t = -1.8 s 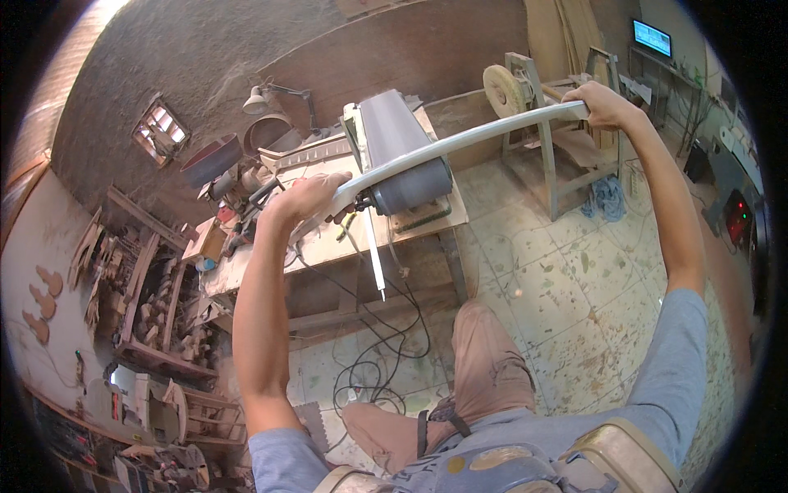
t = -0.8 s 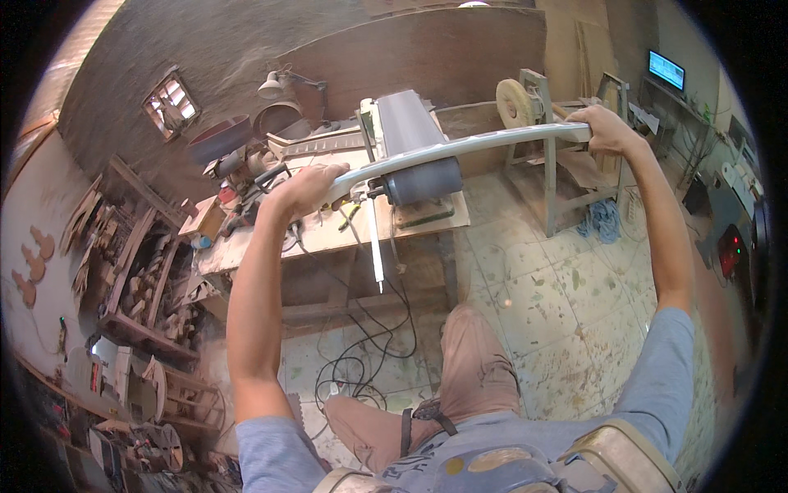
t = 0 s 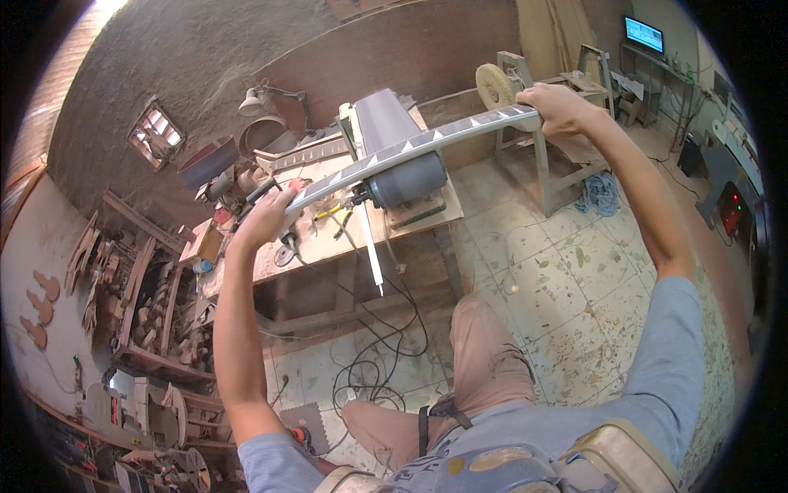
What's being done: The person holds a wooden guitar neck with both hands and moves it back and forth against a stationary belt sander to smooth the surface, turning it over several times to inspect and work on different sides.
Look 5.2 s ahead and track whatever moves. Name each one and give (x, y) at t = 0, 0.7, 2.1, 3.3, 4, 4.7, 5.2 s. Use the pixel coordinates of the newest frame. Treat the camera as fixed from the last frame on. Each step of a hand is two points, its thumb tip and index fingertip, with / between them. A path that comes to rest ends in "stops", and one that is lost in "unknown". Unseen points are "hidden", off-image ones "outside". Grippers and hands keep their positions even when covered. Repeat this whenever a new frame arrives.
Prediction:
wooden guitar neck with dark fretboard: (400, 152) (374, 155) (350, 169) (450, 128) (417, 146) (362, 172) (344, 169)
left hand: (291, 197)/(295, 195) (274, 197)/(273, 200) (243, 214)/(247, 219) (346, 165)/(342, 170) (314, 188)/(321, 196) (258, 219)/(265, 232) (236, 213)/(240, 225)
right hand: (539, 126)/(527, 108) (516, 116)/(505, 95) (477, 120)/(471, 107) (568, 103)/(553, 85) (565, 114)/(544, 104) (513, 140)/(494, 127) (469, 119)/(463, 104)

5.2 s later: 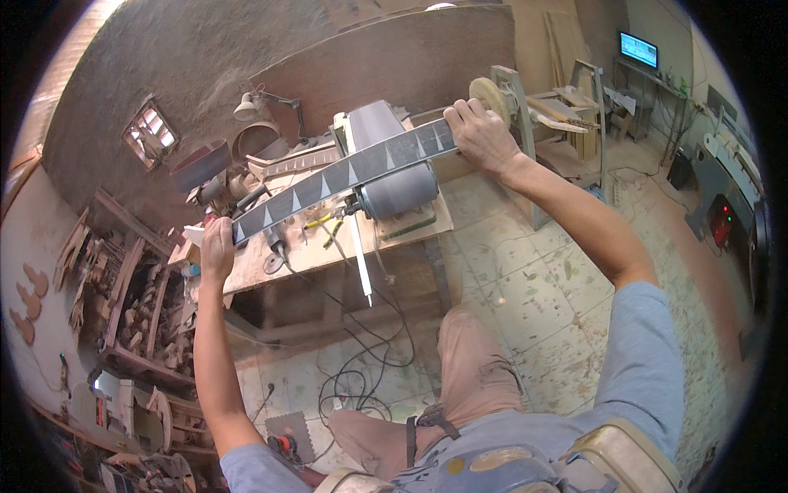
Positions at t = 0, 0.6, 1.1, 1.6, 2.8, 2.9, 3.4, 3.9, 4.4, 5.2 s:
wooden guitar neck with dark fretboard: (335, 179) (351, 203) (342, 207) (338, 181) (368, 167) (369, 167) (353, 173) (346, 173) (348, 168) (352, 178)
left hand: (226, 219)/(229, 231) (274, 276)/(258, 275) (352, 297)/(350, 298) (370, 223)/(379, 234) (276, 169)/(288, 167) (279, 170)/(290, 167) (284, 193)/(294, 176) (283, 195)/(289, 176) (280, 188)/(288, 171) (288, 198)/(294, 187)
right hand: (462, 133)/(456, 118) (497, 154)/(488, 151) (474, 53)/(460, 56) (398, 311)/(388, 298) (461, 169)/(443, 161) (459, 167)/(441, 156) (449, 160)/(426, 138) (448, 161)/(423, 134) (450, 158)/(424, 130) (451, 165)/(434, 151)

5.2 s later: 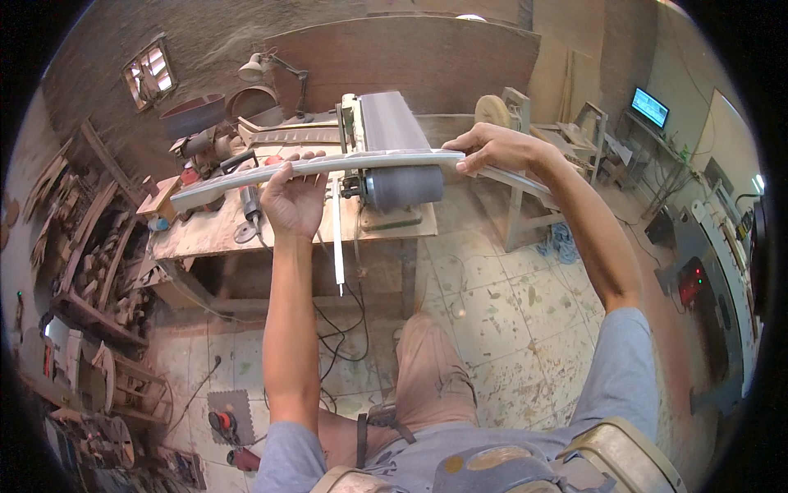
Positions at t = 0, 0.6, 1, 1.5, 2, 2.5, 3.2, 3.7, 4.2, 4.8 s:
left hand: (285, 166)/(294, 156) (270, 155)/(286, 142) (267, 167)/(289, 158) (267, 160)/(286, 150) (240, 172)/(264, 166) (219, 169)/(252, 154) (169, 196)/(195, 181) (174, 177)/(185, 169) (204, 179)/(207, 178) (191, 161)/(191, 166)
right hand: (461, 172)/(443, 155) (463, 161)/(446, 132) (455, 177)/(441, 149) (459, 171)/(442, 140) (463, 173)/(446, 151) (489, 163)/(474, 132) (464, 180)/(449, 148) (468, 154)/(451, 130) (478, 176)/(460, 146) (461, 156)/(448, 130)

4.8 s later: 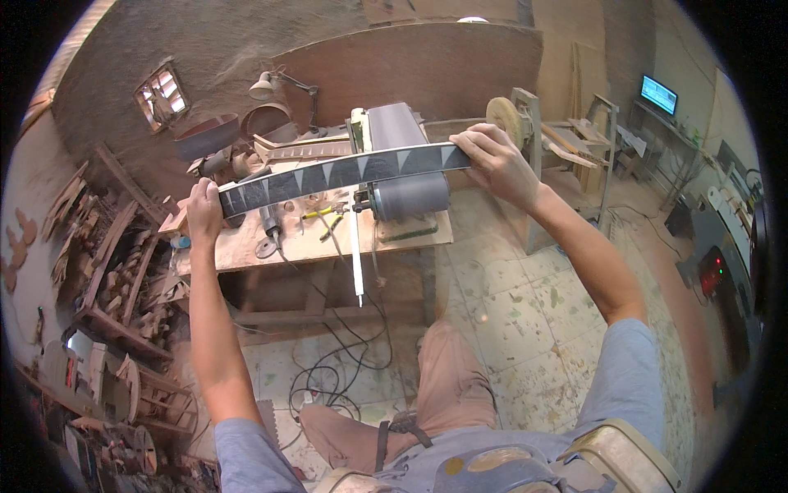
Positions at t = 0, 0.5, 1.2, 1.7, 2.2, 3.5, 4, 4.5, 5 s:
wooden guitar neck with dark fretboard: (357, 170) (382, 169) (443, 162) (444, 162) (440, 163) (444, 155) (431, 170) (437, 157) (423, 167)
left hand: (210, 182)/(212, 186) (245, 188)/(244, 196) (336, 183)/(332, 183) (333, 180)/(330, 179) (331, 179)/(332, 182) (319, 153)/(307, 157) (311, 194)/(321, 188) (309, 155)/(300, 158) (291, 198)/(307, 182)
right hand: (471, 164)/(455, 139) (515, 169)/(493, 142) (573, 158)/(561, 139) (573, 156)/(564, 140) (569, 158)/(561, 144) (563, 150)/(564, 134) (568, 168)/(556, 155) (556, 152)/(557, 138) (550, 165)/(536, 144)

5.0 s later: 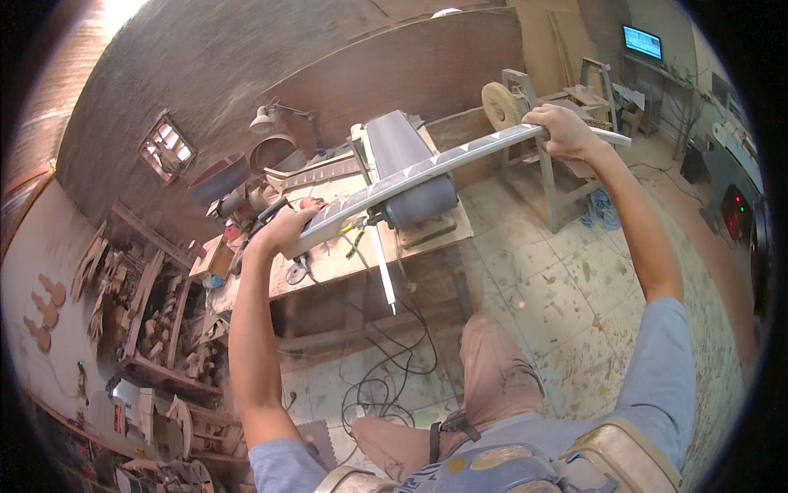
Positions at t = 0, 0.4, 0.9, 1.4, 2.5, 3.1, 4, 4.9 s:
wooden guitar neck with dark fretboard: (425, 170) (409, 167) (400, 184) (392, 174) (380, 195) (373, 186) (418, 165) (405, 169)
left hand: (307, 224)/(320, 207) (293, 199)/(292, 206) (296, 223)/(301, 240) (262, 215)/(265, 221) (259, 245)/(264, 259) (256, 229)/(258, 235) (307, 198)/(305, 200) (285, 202)/(280, 204)
right hand: (547, 140)/(528, 122) (536, 134)/(522, 112) (548, 153)/(523, 134) (515, 146)/(498, 120) (504, 173)/(488, 165) (497, 148)/(481, 124) (548, 138)/(537, 116) (530, 137)/(519, 116)

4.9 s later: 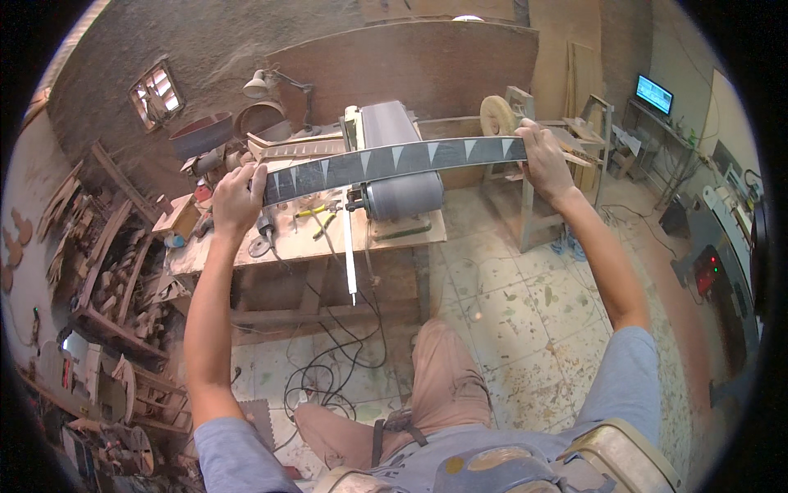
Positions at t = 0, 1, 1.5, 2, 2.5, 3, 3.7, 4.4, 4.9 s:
wooden guitar neck with dark fretboard: (394, 159) (281, 322) (284, 324) (257, 316) (250, 310) (272, 303) (321, 321) (329, 324) (321, 323)
left hand: (263, 170)/(257, 170) (215, 292)/(239, 282) (209, 281)/(235, 269) (222, 271)/(229, 269) (217, 267)/(229, 263) (180, 284)/(196, 274) (206, 324)/(221, 324) (228, 330)/(235, 315) (230, 324)/(234, 312)
right hand: (526, 156)/(520, 133) (381, 400)/(377, 397) (353, 367)/(337, 351) (289, 376)/(281, 345) (270, 369)/(264, 334) (370, 295)/(332, 311) (452, 281)/(412, 296) (472, 279)/(426, 289) (466, 277)/(427, 292)

